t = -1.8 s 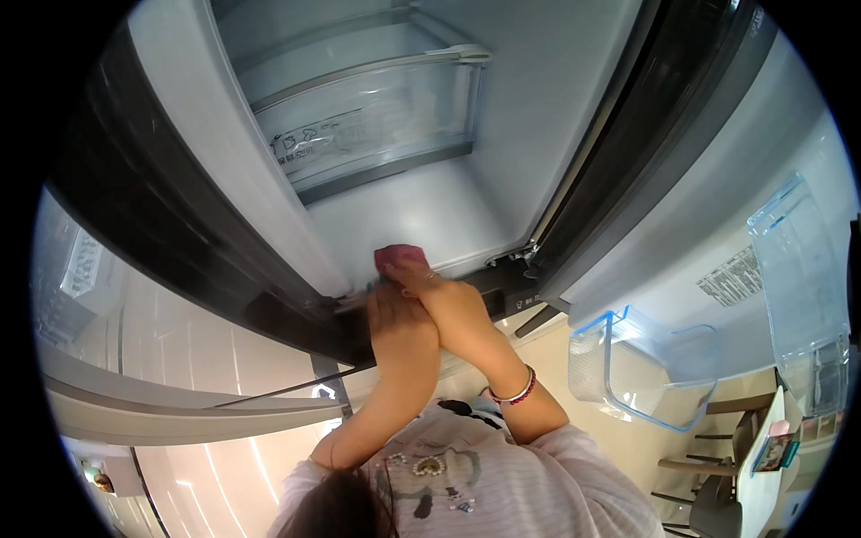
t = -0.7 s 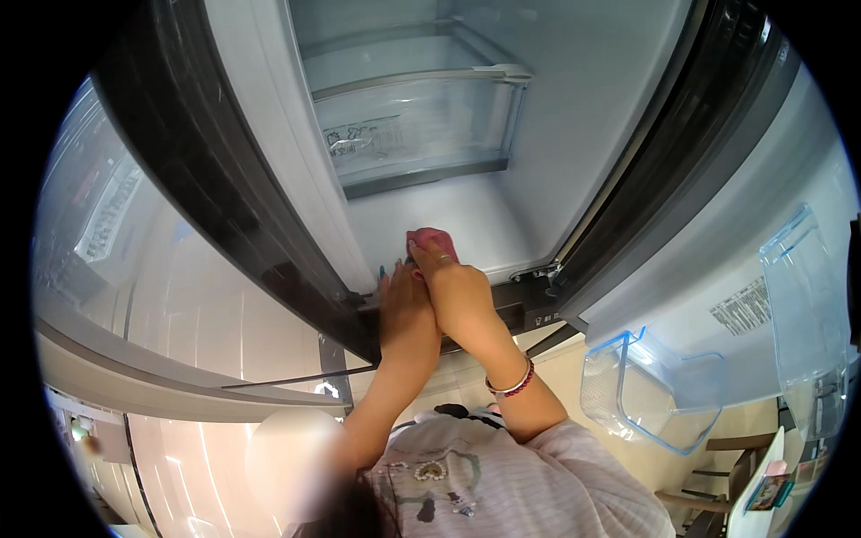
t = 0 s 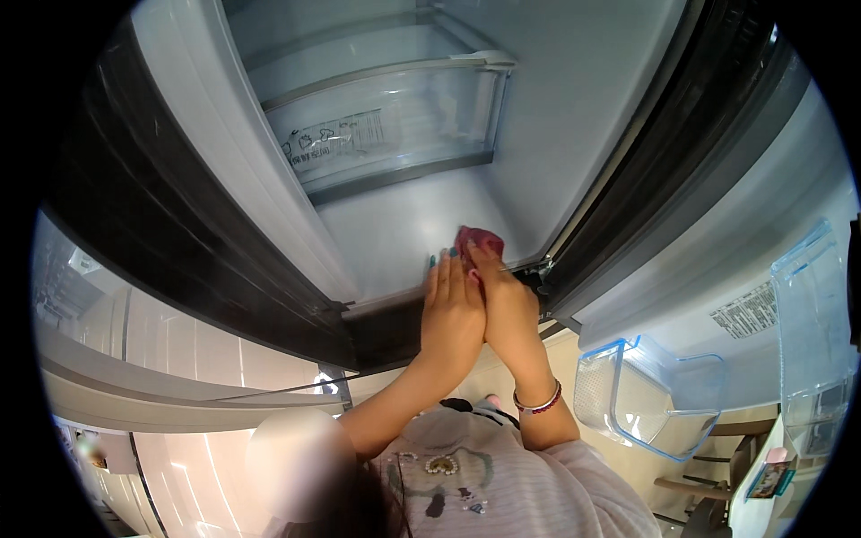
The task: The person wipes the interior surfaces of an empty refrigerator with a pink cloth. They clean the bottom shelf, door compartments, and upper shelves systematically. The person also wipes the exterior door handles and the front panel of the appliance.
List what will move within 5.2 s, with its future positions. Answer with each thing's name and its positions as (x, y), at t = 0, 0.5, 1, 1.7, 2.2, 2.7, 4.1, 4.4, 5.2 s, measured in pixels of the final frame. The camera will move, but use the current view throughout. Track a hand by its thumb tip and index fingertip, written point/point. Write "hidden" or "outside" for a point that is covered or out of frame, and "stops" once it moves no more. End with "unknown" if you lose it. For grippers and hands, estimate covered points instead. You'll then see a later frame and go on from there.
pink cloth: (478, 246) (447, 245) (406, 290) (468, 287) (406, 303) (477, 326) (405, 358) (393, 372) (497, 415)
refrigerator door with clear bins: (155, 256) (155, 256) (155, 256) (155, 256) (155, 256) (155, 256) (155, 256) (155, 256) (141, 331)
left hand: (471, 302)/(465, 268) (445, 299)/(436, 270) (422, 345)/(409, 320) (467, 333)/(465, 297) (413, 350)/(402, 315) (471, 363)/(481, 334) (394, 377)/(390, 356) (364, 386)/(363, 374) (319, 369)/(338, 348)
right hand: (475, 281)/(474, 248) (446, 277)/(438, 248) (418, 338)/(401, 303) (484, 334)/(482, 292) (417, 354)/(413, 314) (499, 376)/(498, 337) (417, 366)/(401, 347) (402, 387)/(381, 367) (492, 426)/(490, 411)

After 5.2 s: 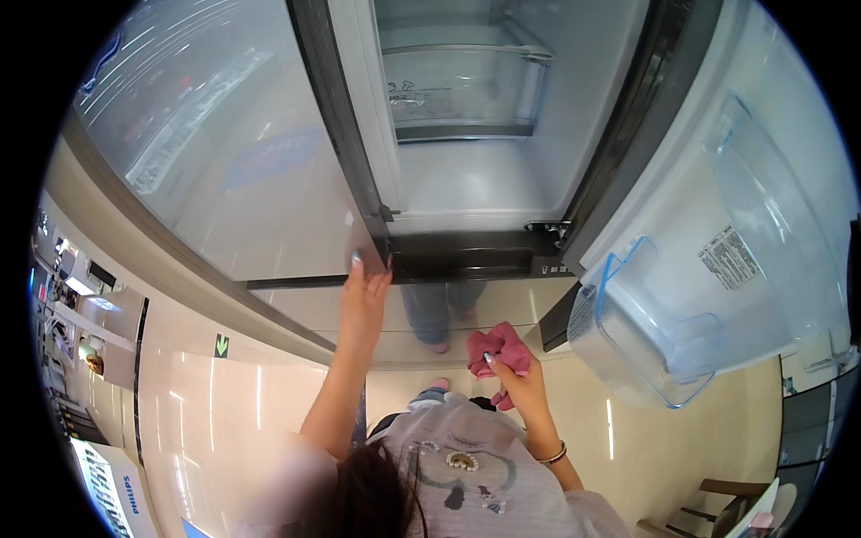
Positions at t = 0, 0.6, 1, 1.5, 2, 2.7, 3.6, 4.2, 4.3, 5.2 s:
pink cloth: (498, 352) (526, 386) (514, 377) (492, 342) (487, 365) (465, 378) (469, 397) (450, 380) (439, 371) (288, 342)
refrigerator door with clear bins: (242, 148) (239, 113) (227, 82) (240, 94) (241, 114) (149, 179) (108, 264) (105, 284) stops
left hand: (354, 262)/(374, 256) (329, 246)/(363, 248) (324, 262)/(355, 259) (329, 276)/(358, 265) (318, 273)/(364, 263) (287, 356)/(302, 341) (206, 415)/(209, 401) (444, 383)/(440, 359) (424, 385)/(425, 363) (268, 409)/(267, 383)
right hand: (491, 360)/(492, 348) (520, 390)/(523, 389) (506, 387)/(509, 384) (486, 355)/(488, 343) (483, 379)/(486, 370) (460, 390)/(467, 389) (470, 413)/(467, 398) (461, 400)/(447, 360) (464, 386)/(447, 356) (311, 276)/(293, 301)

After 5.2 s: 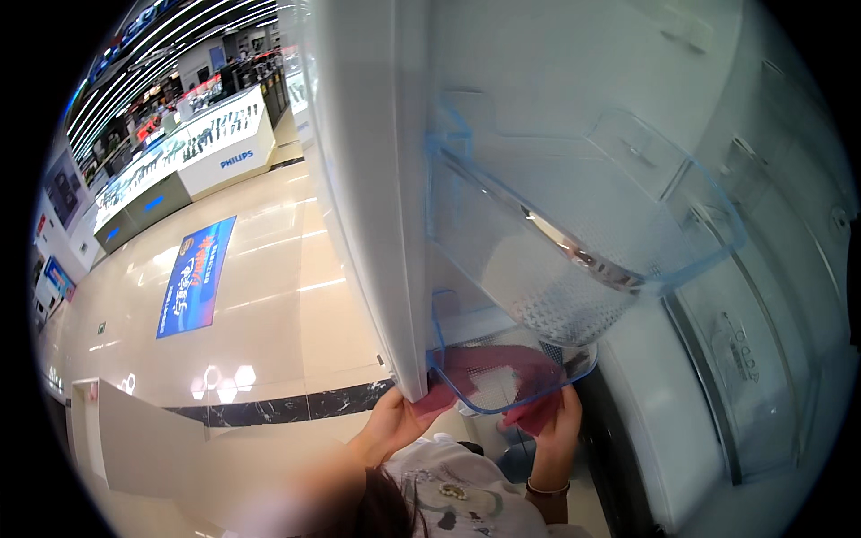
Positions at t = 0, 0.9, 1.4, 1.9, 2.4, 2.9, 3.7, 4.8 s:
pink cloth: (495, 377) (535, 363) (522, 371) (480, 377) (535, 377) (459, 404) (397, 375) (455, 291)
left hand: (414, 376)/(441, 364) (536, 373)/(547, 342) (437, 377)/(471, 366) (395, 378)/(418, 362) (483, 379)/(514, 367) (389, 399)/(415, 374) (400, 371)/(402, 359) (478, 310)/(473, 269)
right hand: (568, 374)/(536, 363) (597, 352)/(575, 333) (575, 370)/(552, 354) (559, 370)/(523, 360) (588, 377)/(569, 353) (511, 402)/(484, 384) (436, 435)/(418, 404) (516, 420)/(505, 363)

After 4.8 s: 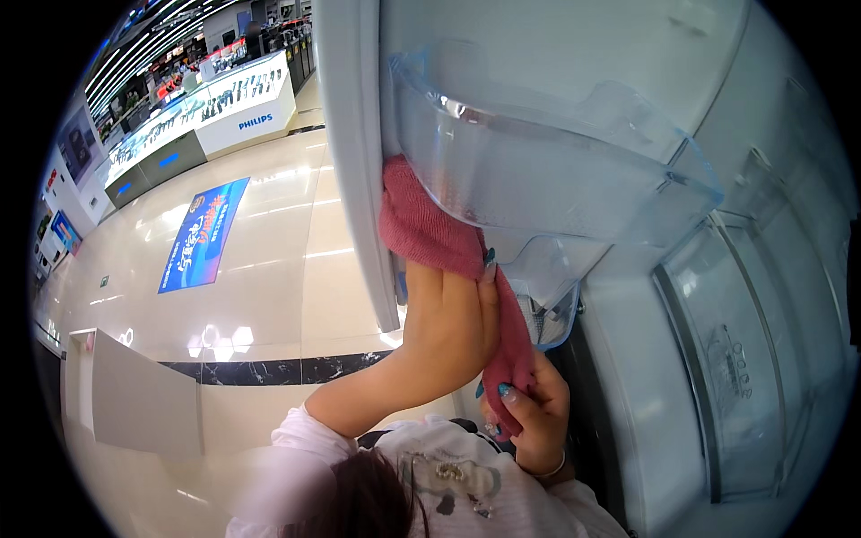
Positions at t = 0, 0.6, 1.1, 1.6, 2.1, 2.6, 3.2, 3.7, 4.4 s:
pink cloth: (457, 256) (439, 254) (438, 242) (433, 235) (471, 302) (572, 341) (608, 271) (611, 265) (611, 334)
left hand: (478, 277)/(477, 234) (458, 268)/(455, 244) (454, 253)/(446, 244) (444, 239)/(440, 223) (442, 283)/(451, 246) (510, 379)/(542, 353) (570, 275)/(588, 257) (579, 272)/(603, 242) (578, 380)/(597, 358)
right hand: (503, 395)/(500, 335) (501, 382)/(483, 335) (507, 376)/(487, 331) (503, 375)/(483, 331) (519, 387)/(513, 343) (569, 392)/(622, 344) (595, 299)/(628, 263) (599, 311)/(623, 273) (606, 351)/(635, 326)

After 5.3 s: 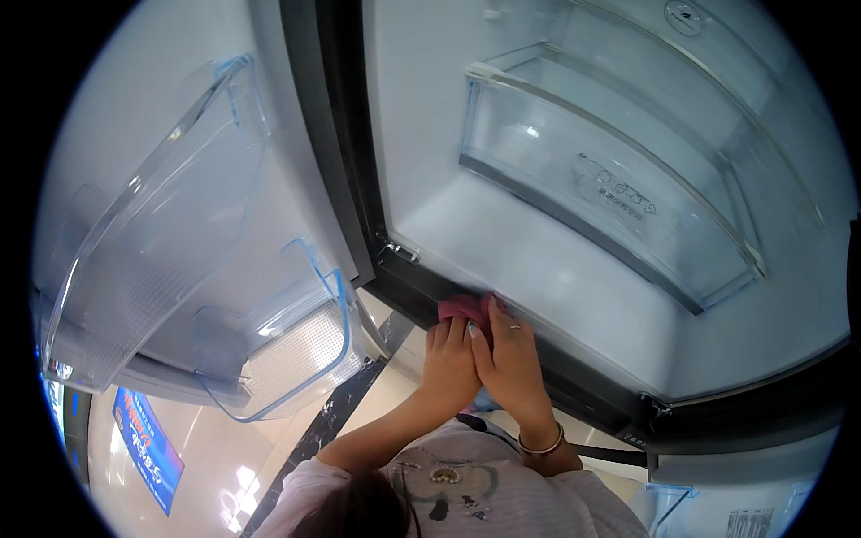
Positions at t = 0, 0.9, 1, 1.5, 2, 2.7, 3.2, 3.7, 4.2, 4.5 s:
pink cloth: (465, 312) (406, 278) (421, 288) (533, 299) (488, 216) (527, 254) (449, 213) (455, 261) (452, 205) (464, 252)
left hand: (484, 352)/(477, 327) (448, 309)/(433, 278) (463, 319)/(450, 286) (550, 350)/(546, 316) (514, 255)/(505, 225) (550, 301)/(552, 258) (482, 250)/(473, 218) (488, 301)/(481, 260) (482, 239)/(476, 209) (497, 286)/(490, 247)
right hand: (475, 334)/(492, 302) (411, 297)/(428, 265) (426, 304)/(445, 274) (552, 323)/(564, 298) (486, 227)/(500, 216) (529, 271)/(553, 259) (452, 227)/(473, 216) (454, 287)/(478, 259) (454, 221)/(473, 209) (468, 273)/(487, 250)

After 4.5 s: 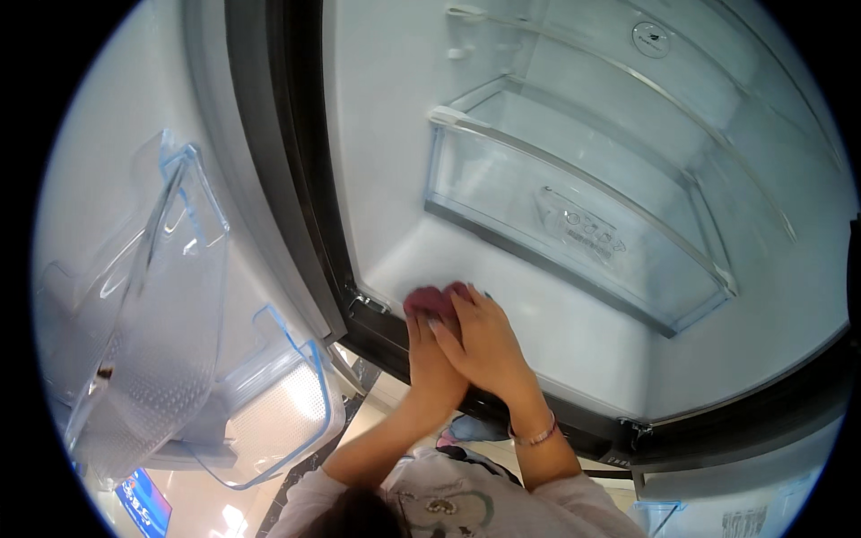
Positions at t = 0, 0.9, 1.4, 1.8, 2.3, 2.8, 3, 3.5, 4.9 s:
pink cloth: (433, 301) (423, 246) (535, 302) (482, 255) (419, 238) (384, 275) (383, 298) (405, 338) (375, 228)
left hand: (468, 331)/(458, 295) (456, 278)/(449, 249) (539, 342)/(543, 312) (501, 292)/(492, 262) (445, 265)/(435, 248) (407, 303)/(403, 278) (404, 333)/(400, 303) (422, 379)/(422, 346) (406, 278)/(366, 245)
right hand: (439, 325)/(456, 299) (430, 261)/(444, 250) (537, 324)/(555, 310) (485, 270)/(501, 253) (422, 250)/(436, 240) (388, 296)/(401, 270) (377, 324)/(396, 286) (410, 379)/(433, 327) (363, 247)/(409, 201)

